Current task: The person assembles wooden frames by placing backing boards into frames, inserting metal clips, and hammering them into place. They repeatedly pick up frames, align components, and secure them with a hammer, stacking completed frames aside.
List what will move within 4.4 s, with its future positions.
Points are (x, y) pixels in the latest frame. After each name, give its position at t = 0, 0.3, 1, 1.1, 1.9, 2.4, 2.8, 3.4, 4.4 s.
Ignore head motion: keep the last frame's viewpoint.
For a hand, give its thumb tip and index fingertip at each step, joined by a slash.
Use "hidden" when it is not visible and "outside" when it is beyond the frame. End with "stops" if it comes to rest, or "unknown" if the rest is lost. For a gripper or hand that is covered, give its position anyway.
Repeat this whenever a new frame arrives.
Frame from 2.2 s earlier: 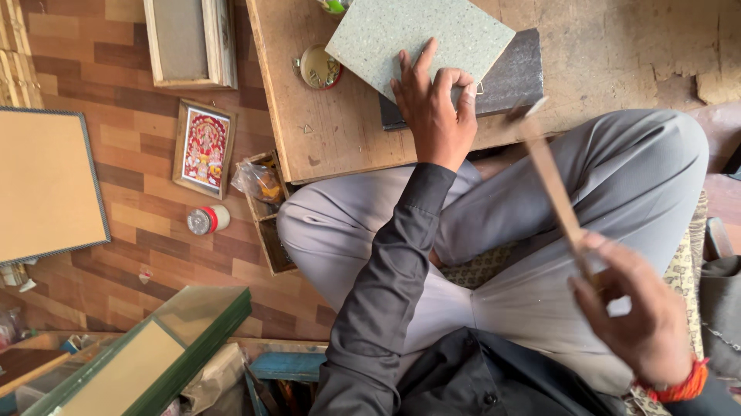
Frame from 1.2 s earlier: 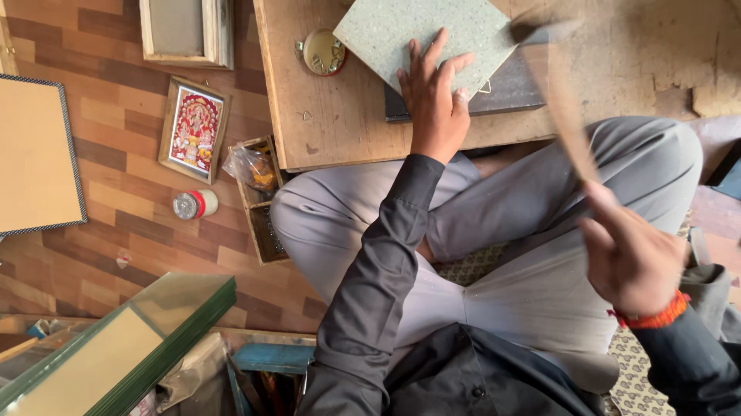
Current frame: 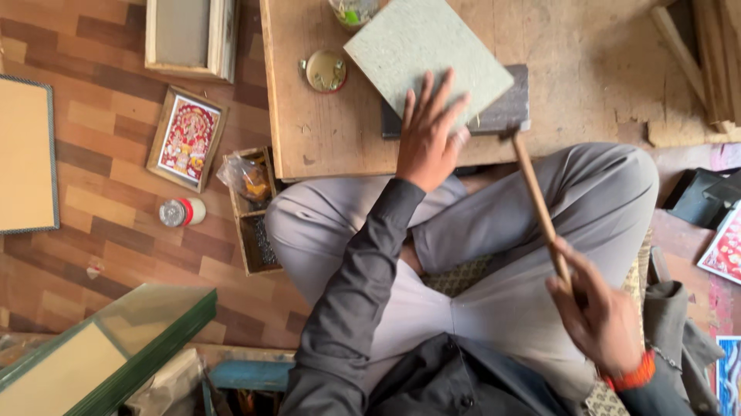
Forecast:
wooden-handled hammer: (540, 208) (475, 277) (480, 270) stops
wooden frame with pale speckled backing: (428, 64) (448, 78) outside outside hidden hidden hidden hidden hidden
wooden frame with pale speckled backing: (185, 31) (185, 31) (185, 31) (185, 31) (185, 31) (177, 28) (120, 21) (341, 78) (405, 206)
small metal hanger clip: hidden hidden hidden hidden hidden hidden (333, 70) (509, 172) (420, 208)
left hand: (461, 134)/(466, 97) (457, 155)/(475, 144) (374, 112)/(357, 74) (325, 108)/(301, 74) (215, 108)/(210, 88) (200, 78)/(196, 59) (96, 83)/(88, 67) (254, 164)/(260, 134) (372, 198)/(370, 194)
right hand: (547, 285)/(555, 242) (521, 333)/(518, 295) outside outside (325, 71)/(316, 63) (316, 67)/(324, 64) (336, 65)/(338, 62) (521, 173)/(526, 153) (434, 204)/(433, 194)

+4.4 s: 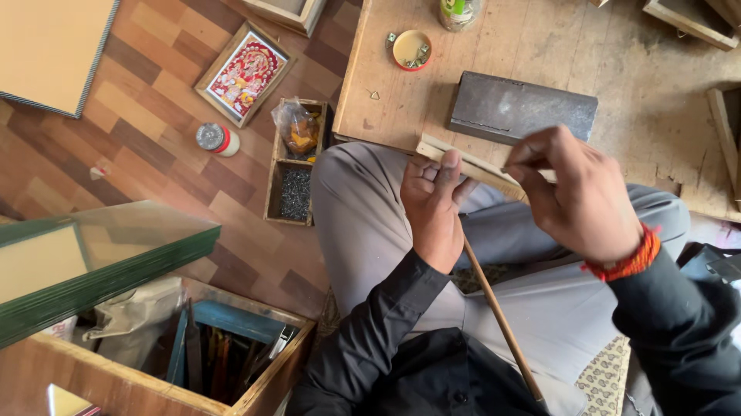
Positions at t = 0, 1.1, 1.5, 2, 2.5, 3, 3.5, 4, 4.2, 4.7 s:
wooden frame with pale speckled backing: (480, 171) (481, 128) (478, 129) (491, 124) (494, 121) (506, 118) (550, 86) (514, 97) (517, 93) (518, 92)
small metal hanger clip: (506, 169) hidden hidden hidden (500, 108) (508, 105) (580, 84) hidden hidden hidden
left hand: (451, 156)/(444, 156) (459, 114)/(456, 128) (462, 108)/(422, 115) (476, 107)/(445, 96) (472, 107)/(439, 95) (490, 102)/(457, 91) (297, 174)/(294, 171) (303, 190)/(299, 188) (299, 186)/(296, 183) (308, 199)/(298, 191)
right hand: (520, 169)/(526, 157) (497, 116)/(490, 78) (493, 122)/(483, 68) (511, 113)/(513, 57) (523, 133)/(533, 68) (538, 124)/(520, 102) (603, 89)/(624, 52) (560, 159)/(549, 129) (551, 164)/(550, 128) (542, 163)/(547, 128)

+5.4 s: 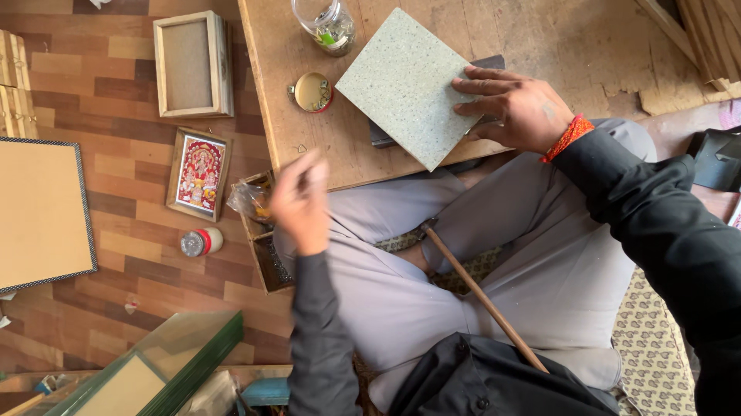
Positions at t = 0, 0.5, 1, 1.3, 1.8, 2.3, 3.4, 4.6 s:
wooden-handled hammer: (484, 298) (484, 298) (477, 296) (539, 204) (513, 202) (530, 176) (519, 178) (480, 287)
wooden frame with pale speckled backing: (412, 88) (410, 68) (416, 68) (416, 71) (416, 75) (414, 76) (414, 77) (420, 74)
left hand: (319, 172)/(315, 160) (451, 111)/(445, 108) (458, 115)/(449, 111) (458, 118)/(450, 115) (458, 121)/(454, 115) (460, 120)/(453, 117) (443, 124)/(449, 100) (449, 140)/(465, 126)
right hand: (474, 136)/(459, 109) (467, 126)/(463, 102) (485, 331)/(466, 274) (546, 269)/(555, 219) (510, 245)/(514, 207) (534, 237)/(545, 192) (547, 242)/(550, 206) (516, 301)/(510, 268)

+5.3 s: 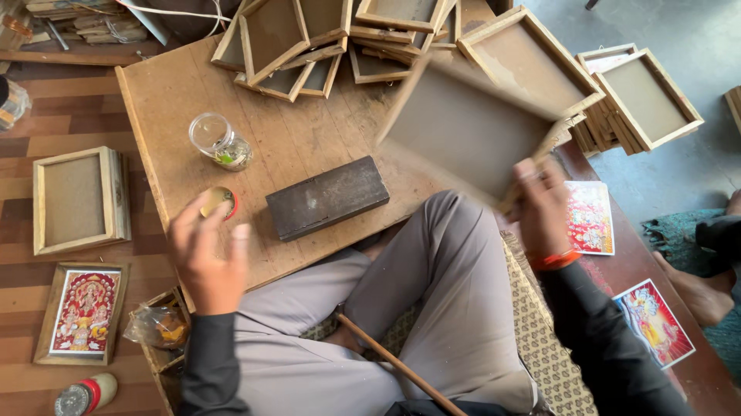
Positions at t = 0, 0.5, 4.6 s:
wooden frame with pale speckled backing: (469, 133) hidden (528, 54)
wooden frame with dark gray backing: (74, 200) (74, 200) (175, 304)
left hand: (247, 226)/(227, 205) (116, 254)/(82, 237) (226, 304)/(220, 305)
right hand: (520, 162)/(520, 176) (460, 200)/(462, 195) (232, 232)/(239, 225)

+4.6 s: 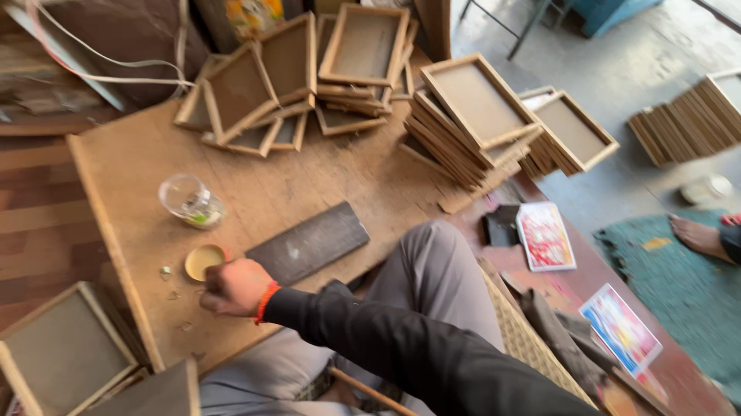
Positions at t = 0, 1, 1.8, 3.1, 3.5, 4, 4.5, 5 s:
wooden frame with dark gray backing: (150, 395) (306, 343) (335, 347) (298, 304) (283, 307) (282, 302) (292, 293) (294, 294)
small metal hanger clip: hidden (365, 296) (402, 300) (304, 297) hidden hidden hidden hidden
left hand: (208, 385)/(199, 387) (310, 401)/(304, 376) (238, 392)/(260, 368) (294, 301)/(295, 297) (292, 297)/(294, 292) (286, 288)/(291, 284) outside outside
right hand: (207, 300)/(215, 291) (373, 303)/(356, 291) (413, 291)/(407, 294) (310, 289)/(307, 286) (299, 284)/(306, 285) (304, 301)/(283, 291) (319, 274)/(293, 257) (317, 273)/(290, 274)

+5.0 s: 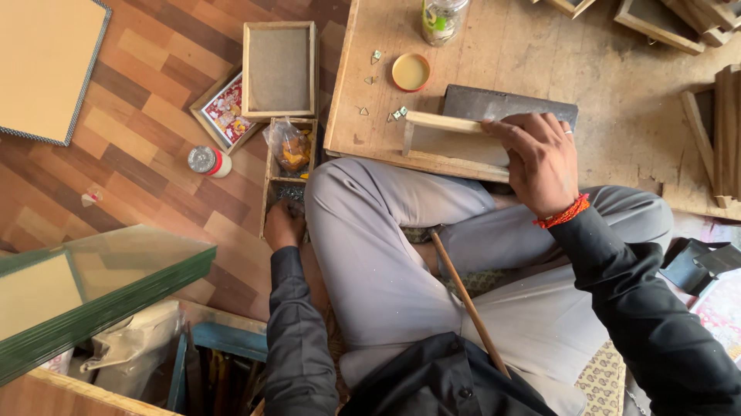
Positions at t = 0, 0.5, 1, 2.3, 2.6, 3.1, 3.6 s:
wooden-handled hammer: (468, 303) (468, 303) (468, 303) (568, 242) (554, 205) (639, 211) (554, 211)
wooden frame with dark gray backing: (477, 143) (513, 114) (514, 104) (519, 105) (518, 104) (517, 106) (516, 97)
left hand: (297, 211)/(298, 209) (293, 207)/(288, 202) (275, 182)/(271, 179) (511, 143)/(507, 138) (514, 143)/(505, 137) (504, 140)/(509, 135) (493, 139)/(520, 111)
right hand: (510, 142)/(490, 123) (540, 147)/(539, 126) (516, 158)/(523, 136) (561, 313)/(578, 273) (563, 269)/(572, 238) (594, 269)/(611, 252) (559, 278)/(570, 240)

